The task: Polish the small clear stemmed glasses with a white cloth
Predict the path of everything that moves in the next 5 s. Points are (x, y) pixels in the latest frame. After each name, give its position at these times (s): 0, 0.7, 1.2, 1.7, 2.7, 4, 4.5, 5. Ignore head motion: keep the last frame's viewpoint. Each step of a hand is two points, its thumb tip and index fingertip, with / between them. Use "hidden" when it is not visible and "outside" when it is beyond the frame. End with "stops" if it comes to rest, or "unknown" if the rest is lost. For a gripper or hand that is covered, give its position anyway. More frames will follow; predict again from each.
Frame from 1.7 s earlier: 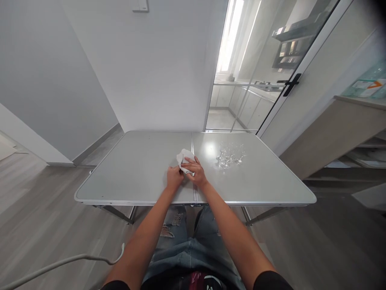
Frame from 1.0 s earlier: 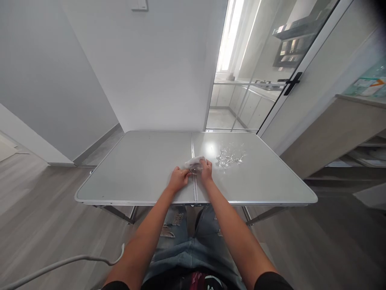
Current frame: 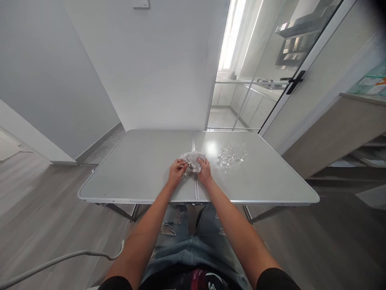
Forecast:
white cloth: (193, 161) (188, 166) (191, 170) (190, 174) (189, 173) hidden (186, 168) (187, 167)
small clear stemmed glass: (188, 164) (183, 158) (186, 158) (184, 160) (181, 160) (176, 158) stops
left hand: (188, 165)/(188, 166) (185, 164)/(180, 158) (188, 166)/(184, 164) (184, 165)/(184, 157) (183, 165)/(180, 155) (179, 162)/(174, 154) (182, 165)/(174, 154) (182, 164)/(173, 155)
right hand: (198, 159)/(197, 157) (184, 171)/(188, 171) (187, 168)/(191, 169) (190, 172)/(188, 167) (187, 167)/(187, 164) unknown

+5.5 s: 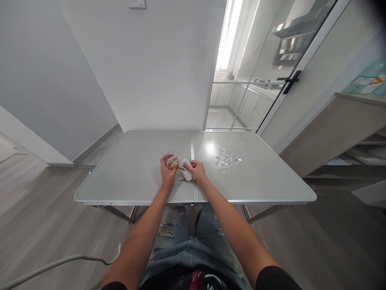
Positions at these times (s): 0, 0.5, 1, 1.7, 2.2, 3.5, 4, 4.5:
small clear stemmed glass: (173, 162) (175, 162) (171, 162) (176, 162) (198, 155) (242, 156) (241, 155) (237, 159)
left hand: (179, 165)/(170, 156) (181, 166)/(172, 156) (177, 163)/(168, 156) (181, 165)/(172, 156) (185, 167)/(182, 160) (191, 170)/(188, 177) stops
right hand: (184, 166)/(185, 165) (183, 169)/(181, 164) (185, 165)/(185, 167) (182, 169)/(184, 165) (194, 162)/(192, 163) (237, 161)/(237, 161) stops

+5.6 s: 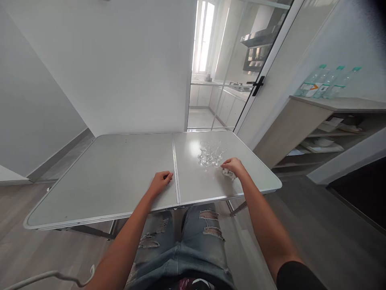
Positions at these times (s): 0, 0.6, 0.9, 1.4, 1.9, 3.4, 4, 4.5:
small clear stemmed glass: hidden hidden hidden hidden hidden (204, 157) (204, 148) (205, 150)
left hand: (173, 174)/(170, 182) (171, 174)/(165, 182) (172, 175)/(165, 182) (172, 174)/(164, 181) (172, 175)/(163, 181) (171, 170)/(170, 177) (209, 162)/(204, 159) (207, 158)/(206, 161)
right hand: (221, 167)/(223, 168) (174, 174)/(176, 176) (174, 174)/(174, 176) (173, 174)/(174, 176) (174, 171)/(175, 175) (184, 164)/(184, 169) (217, 160)/(220, 159) (217, 159)/(217, 159)

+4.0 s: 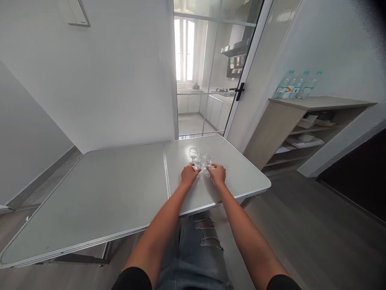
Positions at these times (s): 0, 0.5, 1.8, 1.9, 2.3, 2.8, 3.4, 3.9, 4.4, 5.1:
small clear stemmed glass: (208, 161) (209, 160) (117, 174) (116, 172) (119, 174) stops
small clear stemmed glass: (194, 155) (194, 157) (104, 179) stops
small clear stemmed glass: hidden hidden (189, 161) (189, 161) (189, 161) (191, 158) (182, 152) (99, 186) (102, 185) (104, 181)
small clear stemmed glass: hidden hidden (201, 160) (201, 160) (201, 160) (201, 159) (200, 158) (145, 167) (131, 172) (129, 171)
left hand: (200, 169)/(195, 166) (197, 165)/(197, 168) (106, 181)/(107, 183) (106, 180)/(107, 182) (111, 178)/(109, 179) (193, 162)/(189, 161) (184, 159)/(186, 162) (106, 189)/(110, 192) (106, 187)/(110, 191) (112, 188)/(110, 189)
right hand: (208, 166)/(211, 164) (207, 166)/(208, 165) (119, 178)/(120, 177) (119, 179)/(121, 176) (179, 165)/(179, 166) (200, 162)/(204, 161) (199, 161)/(201, 161) (143, 170)/(144, 170) (132, 174)/(132, 175) (141, 177)/(142, 175)

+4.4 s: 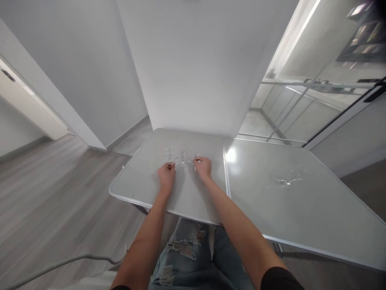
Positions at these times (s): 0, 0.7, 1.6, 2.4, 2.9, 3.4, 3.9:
white cloth: hidden hidden hidden hidden hidden (247, 185) (264, 191)
small clear stemmed glass: (291, 179) (291, 179) (296, 171) (188, 164) stops
left hand: (174, 164)/(175, 168) (178, 166)/(175, 166) (206, 191)/(201, 197) stops
right hand: (195, 160)/(194, 160) (203, 166)/(203, 164) (291, 174)/(291, 176) (187, 168)/(189, 167) (185, 168)/(187, 167) (246, 171)/(240, 171) (262, 187)/(259, 177)

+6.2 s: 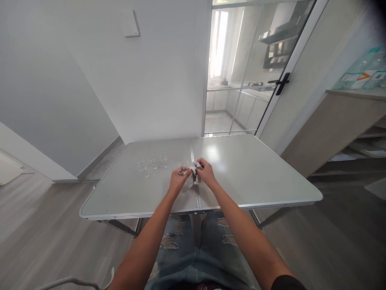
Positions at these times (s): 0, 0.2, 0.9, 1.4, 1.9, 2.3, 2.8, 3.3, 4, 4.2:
small clear stemmed glass: (185, 169) (185, 170) (183, 166) (187, 171) (192, 175) (192, 176) (193, 177) (193, 176) stops
left hand: (191, 170)/(190, 172) (191, 172)/(188, 172) (183, 172)/(184, 167) (181, 175)/(184, 168) (186, 178)/(190, 171) stops

